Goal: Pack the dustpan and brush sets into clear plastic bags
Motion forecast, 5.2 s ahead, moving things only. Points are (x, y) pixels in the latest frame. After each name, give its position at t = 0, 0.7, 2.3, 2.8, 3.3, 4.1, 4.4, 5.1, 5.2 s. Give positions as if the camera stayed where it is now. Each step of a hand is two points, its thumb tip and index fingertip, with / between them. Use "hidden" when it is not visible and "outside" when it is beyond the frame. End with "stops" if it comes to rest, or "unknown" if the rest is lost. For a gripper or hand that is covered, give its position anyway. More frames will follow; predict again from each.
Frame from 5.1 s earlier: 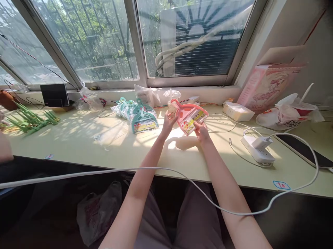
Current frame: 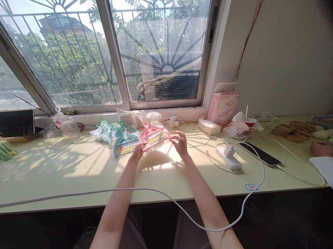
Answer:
pink dustpan and brush set: (153, 136) (167, 137) (75, 165) stops
clear plastic bag: (155, 138) (167, 140) (73, 169) stops
green dustpan: (125, 141) (125, 141) (125, 141) (125, 141) (134, 135) (150, 124) (150, 133) (158, 135) (158, 136)
green hand brush: (125, 143) (125, 143) (125, 143) (125, 143) (135, 137) (152, 127) (153, 134) (160, 136) (160, 136)
yellow label card: (127, 149) (127, 149) (127, 149) (127, 149) (137, 143) (155, 133) (156, 139) (163, 142) (163, 142)
clear plastic bag: (125, 145) (125, 145) (125, 145) (125, 145) (137, 138) (152, 129) (153, 137) (159, 139) (159, 139)
right hand: (171, 139)/(168, 138) (180, 135)/(177, 133) (163, 146)/(161, 145) (162, 149)/(160, 148) (160, 150)/(158, 150) (164, 142)/(162, 143) (163, 142)/(162, 145) (165, 140)/(168, 143) (166, 140)/(168, 143)

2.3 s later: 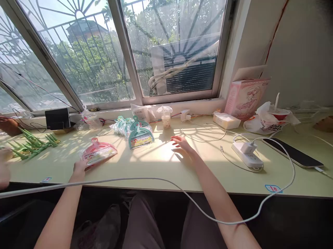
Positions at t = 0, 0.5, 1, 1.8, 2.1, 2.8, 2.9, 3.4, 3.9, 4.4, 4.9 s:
green dustpan: (140, 134) (140, 134) (148, 129) (161, 118) (162, 126) (168, 129) (169, 129) (171, 129) (173, 128) (166, 130) (175, 136)
green hand brush: (141, 136) (141, 136) (148, 131) (162, 120) (163, 128) (170, 129) (170, 130) (173, 128) (175, 127) (168, 130) (177, 133)
yellow label card: (142, 141) (142, 141) (149, 136) (164, 126) (166, 133) (171, 135) (172, 135) (176, 135) (181, 134) (205, 144) (205, 144)
clear plastic bag: (141, 138) (141, 138) (149, 132) (163, 122) (164, 130) (169, 132) (169, 133) (135, 131) (136, 137) stops
left hand: (90, 151)/(89, 153) (123, 140)/(120, 141) unknown
right hand: (173, 139)/(171, 139) (172, 142)/(170, 142) (170, 143)/(169, 143) (173, 135)/(172, 137) (173, 135)/(172, 138) (175, 133)/(178, 137) (176, 133)/(178, 136) unknown

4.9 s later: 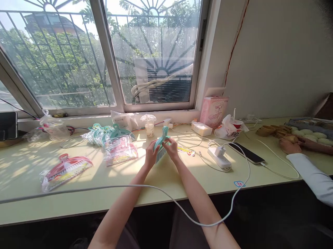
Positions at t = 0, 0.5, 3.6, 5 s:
green dustpan: (161, 145) (150, 148) (143, 136) (158, 142)
green hand brush: (163, 142) (175, 154) (146, 138) (160, 142)
yellow label card: (186, 151) (186, 151) (183, 145) (165, 146)
left hand: (162, 145)/(160, 143) (141, 142)/(141, 143) (140, 139)/(138, 137) unknown
right hand: (160, 141)/(162, 143) (175, 145)/(176, 146) (173, 144)/(172, 142) (168, 143)/(169, 142)

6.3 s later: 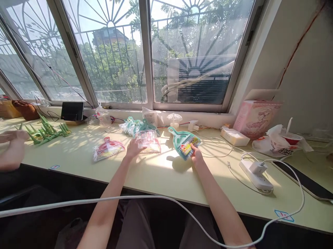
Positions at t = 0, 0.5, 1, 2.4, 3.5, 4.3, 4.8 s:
green dustpan: (184, 142) (186, 143) (180, 145) (181, 144) (188, 137) (190, 136) (168, 145)
green hand brush: (185, 142) (186, 142) (182, 144) (182, 144) (189, 138) (191, 137) (171, 146)
yellow label card: (189, 146) (191, 146) (185, 149) (185, 148) (190, 143) (194, 141) (176, 150)
clear plastic bag: (146, 138) (148, 139) (145, 140) (165, 133) (182, 130) (188, 132) (169, 144)
left hand: (146, 146)/(143, 140) (142, 146)/(145, 147) (158, 141)/(159, 140) (164, 144)/(174, 140) (185, 145)/(181, 142) (180, 149)/(181, 143) unknown
right hand: (190, 143)/(190, 141) (191, 143)/(192, 141) (186, 144)/(187, 144) (185, 143)/(187, 142) (193, 139)/(193, 140) (196, 138)/(196, 137) (177, 142)/(177, 140)

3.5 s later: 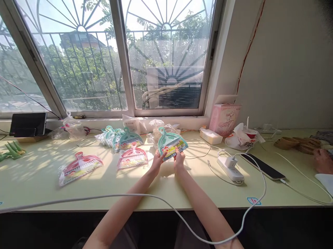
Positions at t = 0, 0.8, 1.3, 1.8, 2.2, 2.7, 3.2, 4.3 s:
green dustpan: (170, 142) (173, 141) (152, 154) (165, 144) (168, 143) (168, 141) (170, 143) (160, 145)
green hand brush: (171, 144) (174, 143) (155, 154) (166, 144) (169, 143) (169, 142) (171, 143) (160, 146)
yellow label card: (173, 149) (177, 146) (160, 158) (169, 148) (172, 148) (172, 148) (173, 148) (161, 150)
clear plastic bag: (163, 137) (170, 138) (151, 153) (165, 145) (168, 144) (169, 144) (171, 146) (161, 148)
left hand: (168, 152)/(164, 148) (163, 157)/(164, 150) unknown
right hand: (175, 145)/(175, 145) (178, 143)/(178, 142) (160, 150)/(160, 147) (170, 145)/(170, 145) (174, 144)/(175, 146) (176, 143)/(176, 144) (176, 143)/(177, 143) (172, 146)/(173, 142)

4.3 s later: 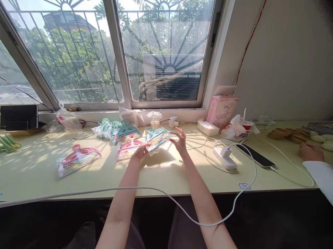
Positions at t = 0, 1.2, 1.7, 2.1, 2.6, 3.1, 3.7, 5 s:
green dustpan: (157, 137) (167, 133) (136, 136) (72, 161) (82, 156) (79, 157) stops
green hand brush: (158, 138) (167, 134) (137, 137) (73, 162) (85, 156) (80, 158) stops
yellow label card: (159, 142) (167, 138) (137, 144) (74, 167) (78, 165) (81, 162) stops
clear plastic bag: (158, 140) (167, 135) (136, 140) (71, 164) (81, 160) (77, 160) stops
pink dustpan and brush set: (130, 148) (130, 148) (130, 148) (130, 148) (130, 148) (139, 150) (161, 131) (167, 134)
clear plastic bag: (129, 151) (129, 151) (129, 151) (129, 151) (129, 151) (140, 152) (160, 134) (120, 137)
yellow label card: (128, 154) (128, 154) (128, 154) (128, 154) (128, 154) (141, 155) (163, 138) (172, 142)
left hand: (153, 143)/(152, 142) (165, 144)/(154, 131) (118, 146)/(117, 145) (61, 172)/(60, 172) (90, 154)/(85, 145) unknown
right hand: (169, 138)/(170, 134) (176, 136)/(178, 136) (165, 139)/(163, 136) (166, 140)/(164, 140) (162, 144)/(161, 142) (156, 150)/(154, 145) (164, 142)/(163, 145) (172, 139)/(174, 137)

